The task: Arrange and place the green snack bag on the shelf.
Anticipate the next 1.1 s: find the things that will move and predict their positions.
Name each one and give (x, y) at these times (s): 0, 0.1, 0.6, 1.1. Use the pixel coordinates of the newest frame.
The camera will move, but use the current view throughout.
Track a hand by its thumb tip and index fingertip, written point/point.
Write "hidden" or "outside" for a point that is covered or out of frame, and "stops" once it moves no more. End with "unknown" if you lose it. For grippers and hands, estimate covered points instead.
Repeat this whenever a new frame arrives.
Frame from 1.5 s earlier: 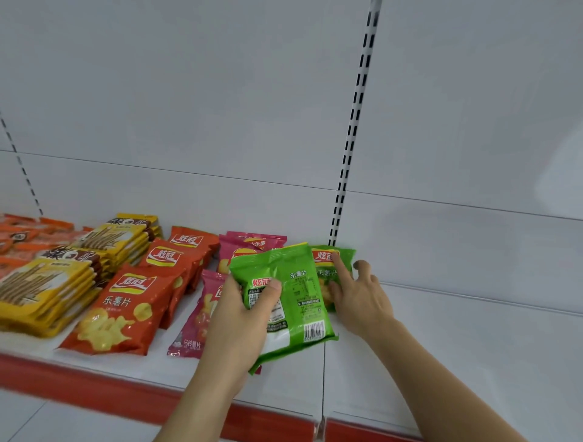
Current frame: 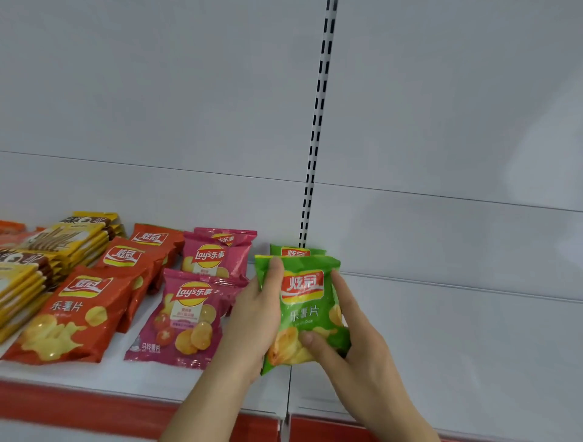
left hand: (281, 257)/(295, 272) (291, 277)/(266, 252) (290, 315)/(294, 281) (292, 322)/(293, 271)
right hand: (305, 336)/(330, 273) (316, 327)/(336, 273) (292, 333)/(301, 300) (305, 327)/(308, 285)

